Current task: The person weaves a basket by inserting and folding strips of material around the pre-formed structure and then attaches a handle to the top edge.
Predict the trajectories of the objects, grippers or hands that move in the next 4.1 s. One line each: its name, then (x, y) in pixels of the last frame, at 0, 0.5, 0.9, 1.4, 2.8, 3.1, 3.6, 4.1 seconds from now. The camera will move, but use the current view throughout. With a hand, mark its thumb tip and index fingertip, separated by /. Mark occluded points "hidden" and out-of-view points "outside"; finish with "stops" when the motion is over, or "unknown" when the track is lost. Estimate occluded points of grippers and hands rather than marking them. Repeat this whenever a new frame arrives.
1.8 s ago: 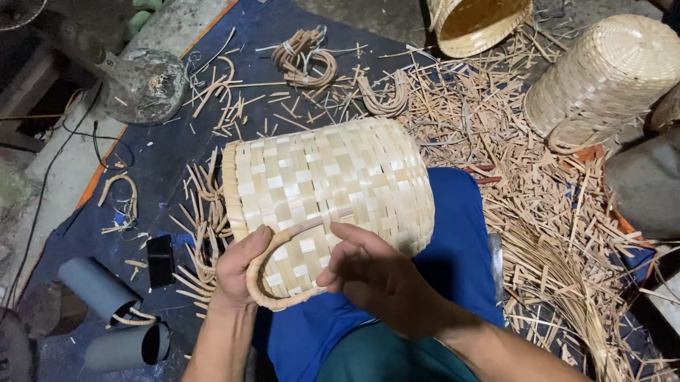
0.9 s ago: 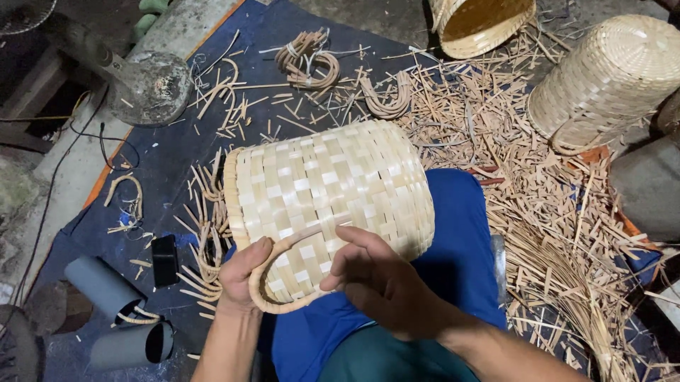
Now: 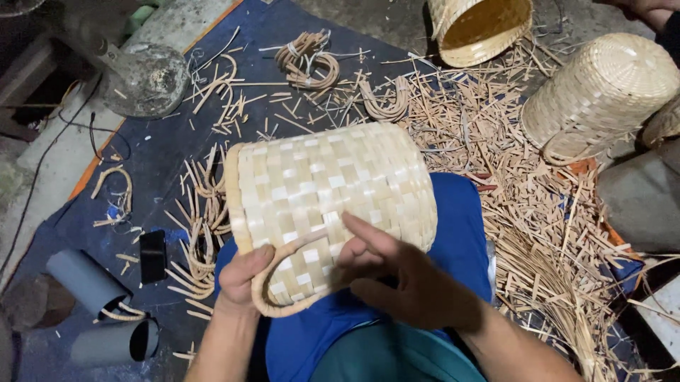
woven bamboo basket with handle: (330, 208) (329, 195) (319, 199) (317, 196) (319, 199) (316, 198) (323, 197) (146, 172)
left hand: (264, 248)/(289, 204) (233, 182)/(278, 159) (233, 201)/(266, 181) (238, 197)/(280, 180) (241, 219)/(272, 199) (239, 219)/(272, 197) (242, 207)/(276, 186) (117, 278)/(145, 258)
right hand: (363, 283)/(351, 217) (373, 213)/(418, 146) (346, 249)/(349, 217) (333, 229)/(347, 173) (328, 289)/(337, 224) (332, 287)/(332, 224) (356, 264)/(361, 220) (399, 111)/(405, 103)

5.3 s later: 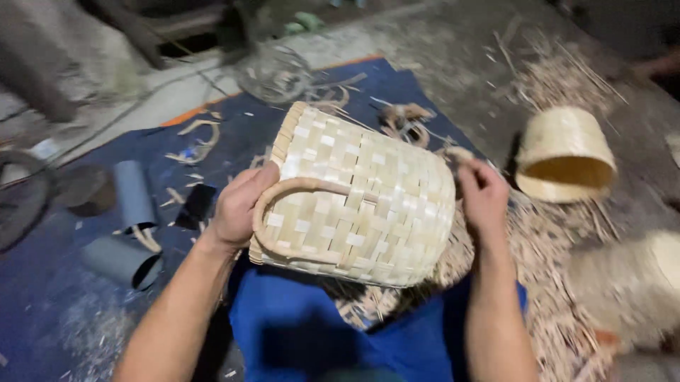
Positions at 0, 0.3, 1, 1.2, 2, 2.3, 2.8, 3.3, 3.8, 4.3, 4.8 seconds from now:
woven bamboo basket with handle: (356, 199) (383, 229) (393, 223) (399, 224) (396, 225) (404, 227) (409, 216) (407, 224) (398, 218) (391, 221) (371, 223)
loose U-shaped rattan handle: (459, 155) (450, 154) (435, 161) (440, 161) (439, 163) (445, 166) (437, 156) (453, 160) (441, 154) (444, 155) (514, 171)
left hand: (272, 173)/(292, 181) (307, 184)/(335, 178) (366, 195)/(342, 177) (363, 214)/(350, 176) (353, 264)/(349, 237) (354, 263)/(331, 201) (351, 262)/(339, 217) (362, 250)/(363, 237) (356, 247)/(355, 235) (350, 244)/(327, 203) (338, 195)/(344, 165)
right hand: (461, 175)/(456, 167) (470, 177)/(446, 171) (473, 177)/(447, 173) (474, 176)/(450, 172) (471, 176)/(446, 175) (481, 184)/(457, 180) (475, 169)/(455, 167) (480, 170)/(458, 169) (469, 165)/(447, 164) (468, 167)/(445, 166) (514, 166)/(511, 148)

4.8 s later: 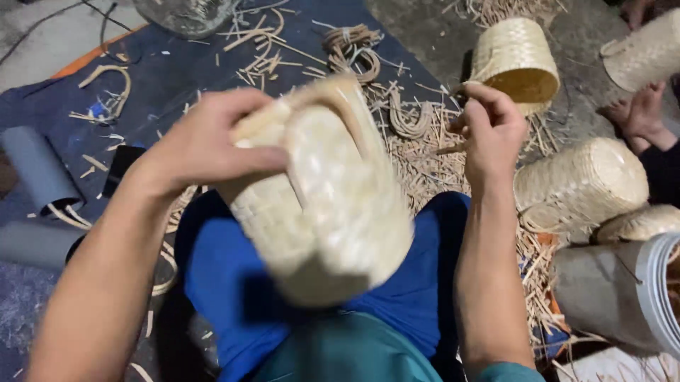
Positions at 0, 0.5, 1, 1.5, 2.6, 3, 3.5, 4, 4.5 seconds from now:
woven bamboo basket with handle: (322, 191) (341, 214) (358, 210) (360, 209) (349, 206) (341, 212) (350, 219) (338, 217) (344, 217)
loose U-shaped rattan handle: (459, 117) (398, 91) (422, 112) (446, 140) (378, 126) (369, 136) (380, 148) hidden hidden
left hand: (280, 165)/(281, 126) (332, 230)/(302, 180) (344, 268)/(331, 242) (341, 268)/(337, 236) (351, 272)/(334, 238) (350, 279)/(330, 253) (326, 248)/(314, 215) (334, 295)/(333, 262) (319, 293)/(332, 265)
right hand: (458, 111)/(454, 92) (386, 144)/(380, 124) (416, 155)/(410, 132) (450, 124)/(439, 120) (392, 170)/(380, 156) (384, 186)/(369, 182) (402, 186)/(381, 180) (376, 179)/(365, 176) (381, 182)/(370, 180)

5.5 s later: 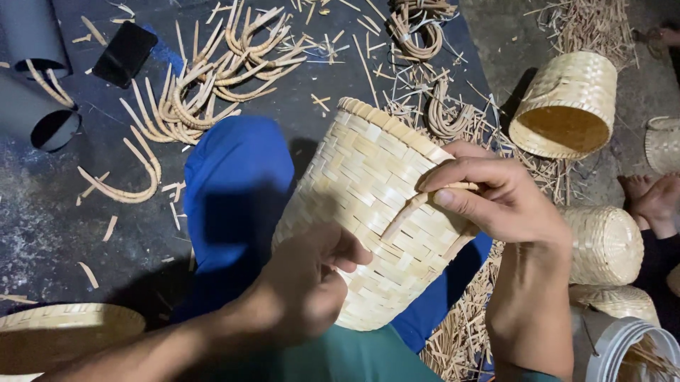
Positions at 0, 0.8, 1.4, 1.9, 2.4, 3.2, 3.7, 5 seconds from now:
woven bamboo basket with handle: (377, 212) (404, 236) (390, 186) (392, 184) (441, 140) (414, 160) (416, 156) (416, 207)
loose U-shaped rattan handle: hidden (531, 122) (486, 209) (484, 195) (593, 203) (552, 183) (548, 180) (479, 283)
left hand: (332, 276)/(359, 258) (417, 195)/(424, 139) (373, 156)/(386, 96) (385, 122)/(403, 95) (357, 82)/(356, 35) (371, 190)/(361, 169) (379, 184)/(365, 168) (381, 197)/(377, 157)
right hand: (439, 201)/(426, 192) (536, 137)/(531, 119) (417, 194)/(440, 156) (403, 199)/(444, 159) (530, 192)/(538, 145) (523, 182)/(490, 129) (522, 184)/(486, 131) (412, 316)/(425, 281)

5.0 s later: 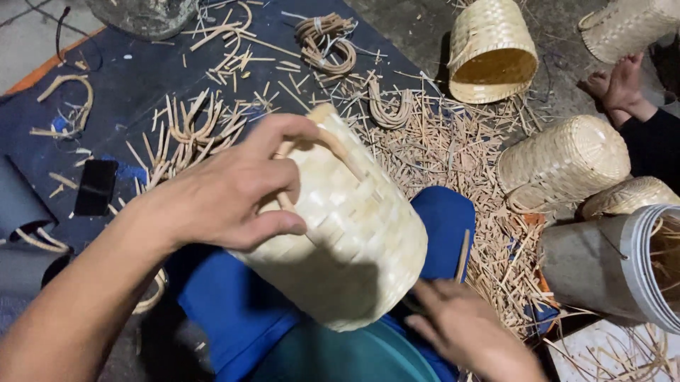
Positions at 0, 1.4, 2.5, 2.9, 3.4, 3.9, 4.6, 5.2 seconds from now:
woven bamboo basket with handle: (335, 223) (327, 251) (329, 248) (324, 242) (315, 238) (313, 239) (327, 247) (333, 244)
left hand: (301, 228)/(280, 197) (323, 236)/(321, 153) (337, 239)/(324, 154) (325, 234)/(289, 163) (330, 299)/(317, 275) (329, 297)/(311, 277) (320, 211)/(321, 151) (329, 225)/(325, 164)
right hand: (415, 314)/(415, 275) (351, 156)/(345, 148) (357, 167)/(351, 160) (348, 167)/(337, 161) (339, 169)/(325, 169) (341, 180)/(329, 181) (351, 179)/(333, 172) (353, 184)/(337, 178)

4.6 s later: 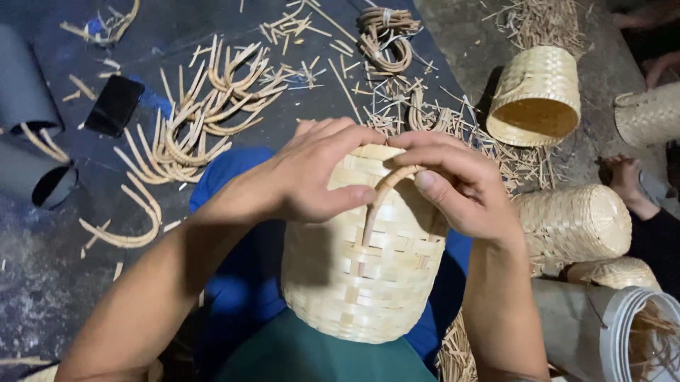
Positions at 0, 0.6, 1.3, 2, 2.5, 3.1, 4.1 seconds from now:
woven bamboo basket with handle: (364, 242) (368, 240) (403, 182) (406, 180) (411, 175) (417, 175) (409, 204)
left hand: (368, 203)/(384, 140) (370, 219)/(380, 155) (347, 186)/(334, 152) (323, 217)/(336, 117) (342, 202)/(347, 107) (361, 221)/(356, 109) (345, 196)/(357, 168)
right hand: (413, 180)/(395, 166) (408, 185)/(393, 174) (500, 180)/(464, 158) (476, 168)/(460, 146) (467, 164)/(461, 136) (471, 159)/(463, 136) (458, 183)/(450, 151)

